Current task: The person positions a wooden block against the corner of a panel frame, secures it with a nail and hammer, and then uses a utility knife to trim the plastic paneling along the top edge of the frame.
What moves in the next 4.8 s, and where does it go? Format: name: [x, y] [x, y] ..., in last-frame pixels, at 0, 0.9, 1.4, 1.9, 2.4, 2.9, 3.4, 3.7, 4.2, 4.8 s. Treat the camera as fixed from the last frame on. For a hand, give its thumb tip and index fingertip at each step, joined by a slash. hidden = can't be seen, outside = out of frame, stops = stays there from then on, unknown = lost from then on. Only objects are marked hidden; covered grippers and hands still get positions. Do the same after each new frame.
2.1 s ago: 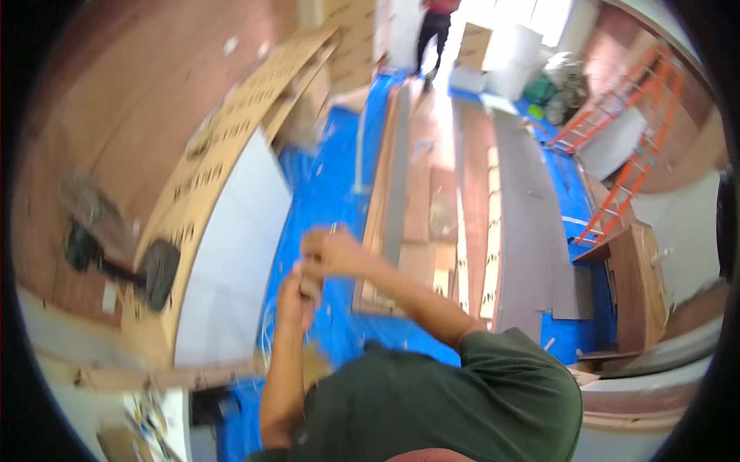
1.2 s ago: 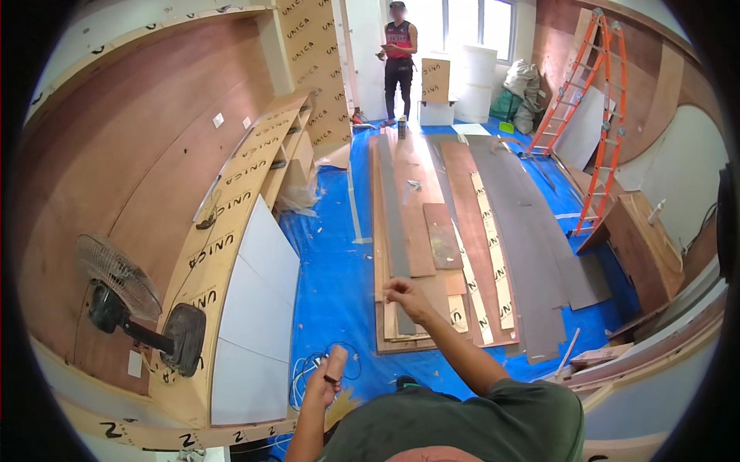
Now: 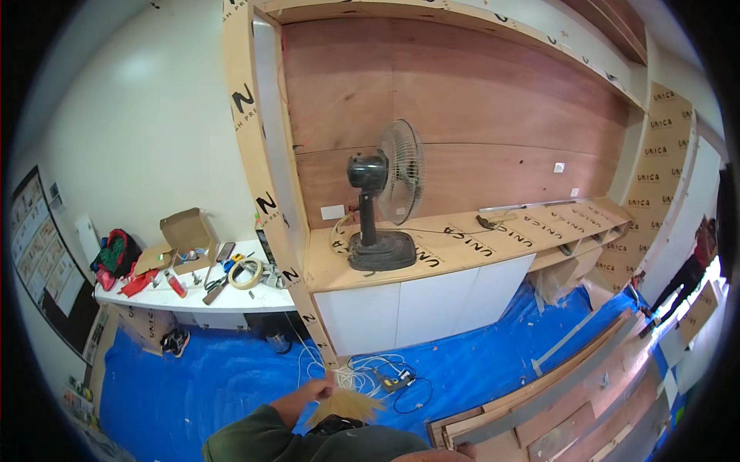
small wooden hand plane: [328, 383] [313, 397] [310, 381] [384, 360] [414, 368] [458, 382] [447, 427] [450, 439] [451, 446] [446, 439]
left hand: [335, 382]/[331, 388] [319, 399]/[315, 406] [319, 379]/[316, 384] [390, 355]/[388, 362] [412, 351]/[417, 365] [456, 362]/[468, 385] [444, 404]/[465, 430] [448, 419]/[460, 442] [453, 427]/[462, 449] [447, 422]/[455, 445]
right hand: [455, 443]/[453, 446] [452, 441]/[455, 441] [423, 447]/[422, 450] [394, 453]/[399, 456] [409, 442]/[422, 430] [471, 413]/[473, 394] [458, 441]/[465, 423] [444, 436]/[465, 432] [446, 441]/[466, 440] [432, 434]/[460, 436]

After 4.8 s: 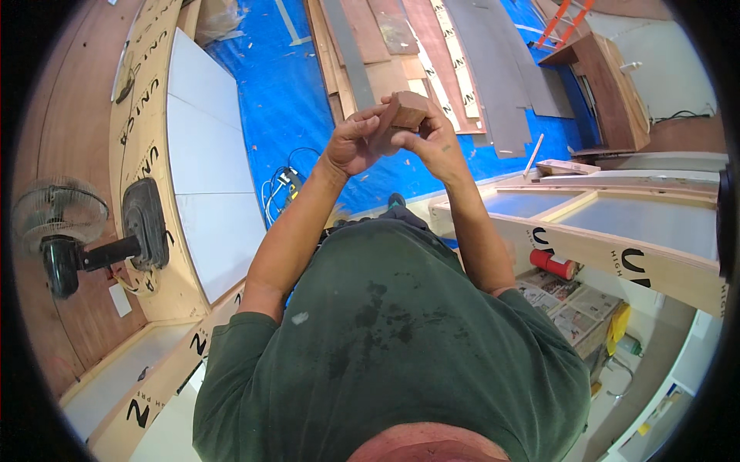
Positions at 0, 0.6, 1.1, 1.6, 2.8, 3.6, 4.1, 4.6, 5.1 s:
small wooden hand plane: [398, 119] [393, 108] [399, 112] [322, 126] [328, 113] [344, 84] [302, 19] outside outside
claw hammer with wooden handle: [126, 82] [126, 82] [126, 82] [126, 82] [126, 82] [126, 82] [126, 82] [132, 81] [117, 24]
left hand: [372, 118]/[403, 109] [368, 99]/[399, 92] [375, 106]/[402, 103] [309, 129]/[322, 115] [315, 260]/[315, 257] [214, 99]/[214, 99] [161, 47]/[164, 48] [137, 87]/[128, 92] [123, 31]/[123, 30]
right hand: [392, 135]/[395, 101] [415, 108]/[434, 76] [470, 81]/[444, 73] [328, 128]/[325, 116] [323, 118]/[324, 117] [335, 87]/[336, 81] [295, 18]/[299, 20] outside outside

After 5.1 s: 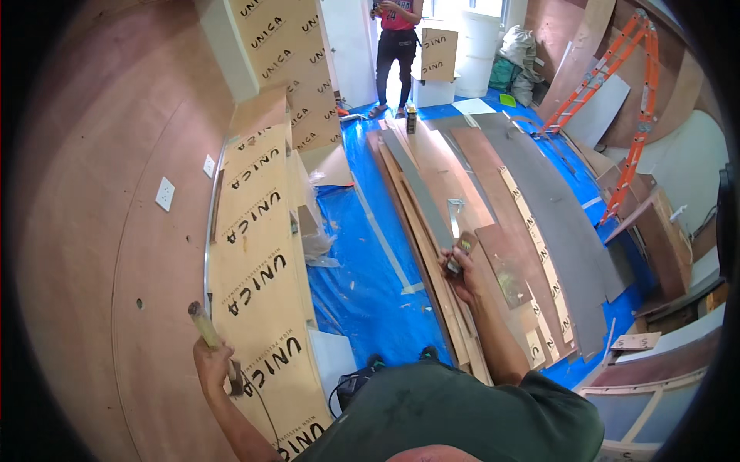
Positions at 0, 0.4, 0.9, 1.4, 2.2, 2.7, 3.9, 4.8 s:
small wooden hand plane: [460, 253] [541, 211] [570, 261] [561, 272] [539, 266] [467, 267] [497, 241] [527, 264]
claw hammer with wooden handle: [215, 345] [386, 283] [584, 263] [525, 295] [481, 258] [282, 285] [363, 302] hidden
left hand: [228, 351]/[224, 343] [378, 300]/[371, 274] [527, 312]/[553, 263] [509, 313]/[514, 302] [477, 281]/[478, 269] [289, 294]/[273, 289] [484, 247]/[489, 243] [513, 266]/[516, 272]
right hand: [456, 250]/[452, 252] [553, 205]/[537, 203] [579, 253]/[572, 248] [572, 262]/[566, 261] [548, 258]/[540, 260] [467, 261]/[466, 256] [488, 251]/[500, 234] [519, 265]/[534, 262]

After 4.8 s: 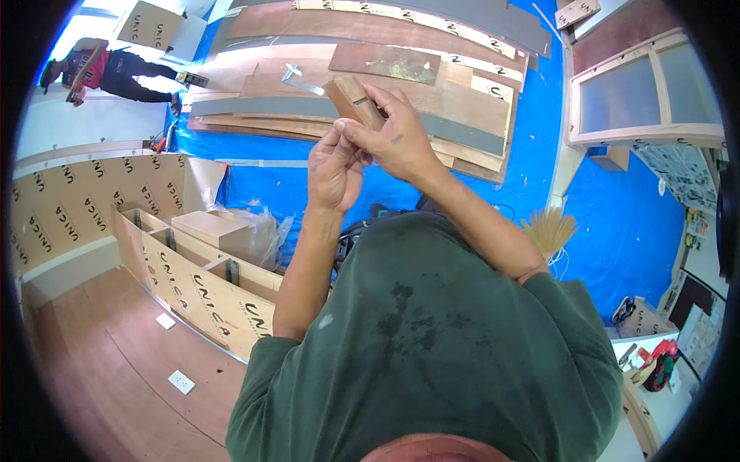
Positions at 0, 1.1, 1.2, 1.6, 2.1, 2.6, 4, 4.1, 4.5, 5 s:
small wooden hand plane: [355, 105] [368, 98] [370, 95] [379, 90] [396, 70] [383, 72] [393, 81] [365, 86] [326, 149] [265, 193]
claw hammer with wooden handle: [278, 352] [278, 352] [278, 352] [278, 352] [278, 352] [278, 352] [278, 352] [278, 352] [278, 352] [295, 363]
left hand: [341, 131]/[357, 126] [360, 128]/[370, 124] [362, 127]/[372, 125] [373, 118]/[376, 108] [401, 106]/[402, 105] [383, 99]/[398, 106] [371, 125]/[355, 105] [343, 156]/[328, 141] [302, 332]/[296, 339] [325, 351]/[318, 359]
right hand: [343, 127]/[364, 87] [357, 121]/[374, 81] [359, 120]/[375, 79] [374, 106]/[375, 76] [387, 93]/[391, 54] [370, 93]/[391, 50] [386, 68]/[373, 75] [358, 80]/[347, 85] [315, 145]/[308, 151] [258, 196]/[256, 199]

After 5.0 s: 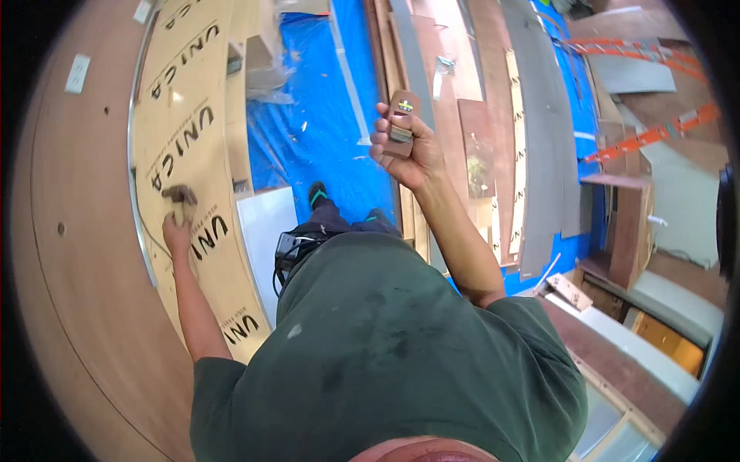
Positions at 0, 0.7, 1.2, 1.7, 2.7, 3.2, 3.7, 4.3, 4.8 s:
small wooden hand plane: [401, 124] [455, 171] [460, 226] [458, 232] [528, 228] [474, 234] [441, 239] [399, 252] [430, 223]
claw hammer with wooden handle: [182, 215] [444, 58] [540, 219] [520, 207] [495, 188] [408, 173] [401, 183] [383, 187] [382, 184]
left hand: [189, 216]/[175, 211] [365, 126]/[373, 77] [445, 245]/[481, 200] [446, 250]/[473, 201] [432, 183]/[437, 173] [377, 167]/[379, 157] [371, 182]/[373, 171] [361, 195]/[360, 184] [365, 198]/[365, 185]
right hand: [400, 118]/[386, 110] [437, 181]/[506, 97] [442, 221]/[520, 151] [436, 233]/[508, 164] [506, 223]/[553, 183] [451, 233]/[522, 174] [422, 244]/[447, 192] [383, 260]/[397, 209] [410, 227]/[420, 197]

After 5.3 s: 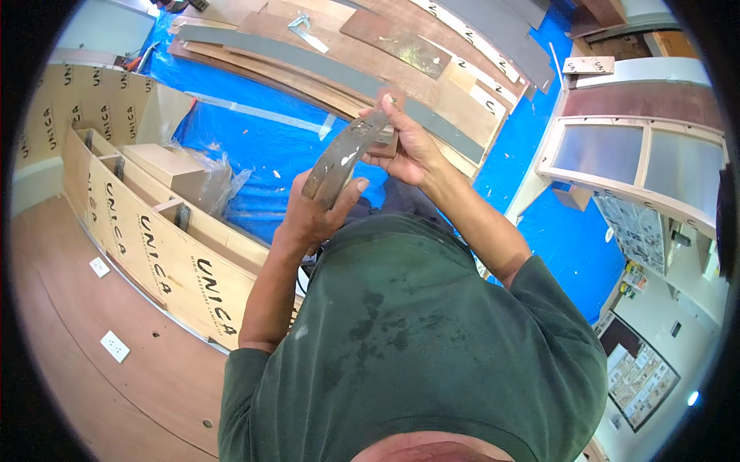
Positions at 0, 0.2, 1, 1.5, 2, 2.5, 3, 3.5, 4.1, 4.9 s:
small wooden hand plane: [386, 121] [387, 116] [378, 94] [378, 44] [394, 46] [357, 140] [311, 166] [413, 153] [604, 215] [458, 331]
claw hammer with wooden handle: [333, 179] [336, 195] [235, 195] [264, 212] [285, 206] [258, 278] [281, 324] hidden hidden [340, 393]
left hand: [364, 186]/[355, 162] [364, 194]/[358, 171] [260, 193]/[249, 175] [282, 207]/[272, 198] [307, 204]/[295, 192] [265, 276]/[252, 279] [277, 317]/[266, 325] [369, 163]/[368, 147] [588, 217]/[602, 218] [462, 328]/[466, 334]
right hand: [390, 99]/[364, 114] [393, 98]/[365, 116] [359, 121]/[366, 84] [355, 69]/[372, 44] [369, 66]/[380, 44] [354, 122]/[345, 130] [309, 152]/[308, 160] [419, 146]/[402, 139] [609, 229]/[609, 205] [446, 336]/[462, 325]

